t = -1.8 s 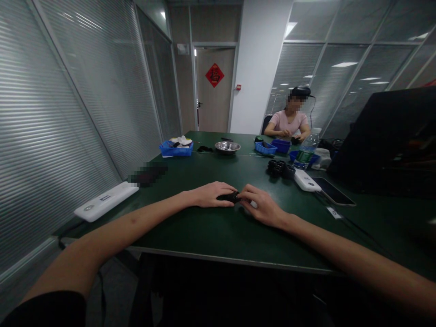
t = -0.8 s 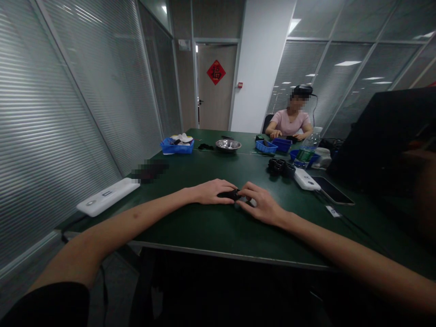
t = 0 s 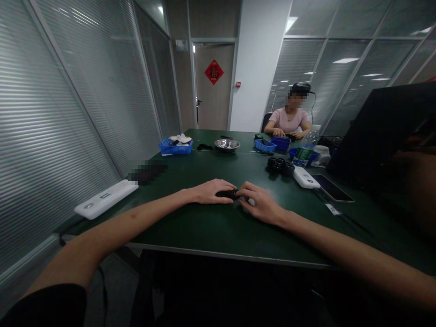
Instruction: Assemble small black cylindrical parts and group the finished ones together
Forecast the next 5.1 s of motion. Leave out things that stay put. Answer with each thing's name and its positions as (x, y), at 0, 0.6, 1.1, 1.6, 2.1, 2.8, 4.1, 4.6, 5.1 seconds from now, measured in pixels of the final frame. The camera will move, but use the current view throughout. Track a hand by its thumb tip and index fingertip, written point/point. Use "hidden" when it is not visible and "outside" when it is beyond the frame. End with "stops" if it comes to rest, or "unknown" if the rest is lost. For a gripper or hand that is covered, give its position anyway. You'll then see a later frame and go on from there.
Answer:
right hand: (239, 202)/(234, 198) (240, 200)/(236, 193) (240, 200)/(232, 192) (239, 199)/(234, 192) (239, 200)/(234, 192) (237, 201)/(236, 192) (241, 198)/(229, 191) (239, 199)/(233, 190) (239, 198)/(234, 190)

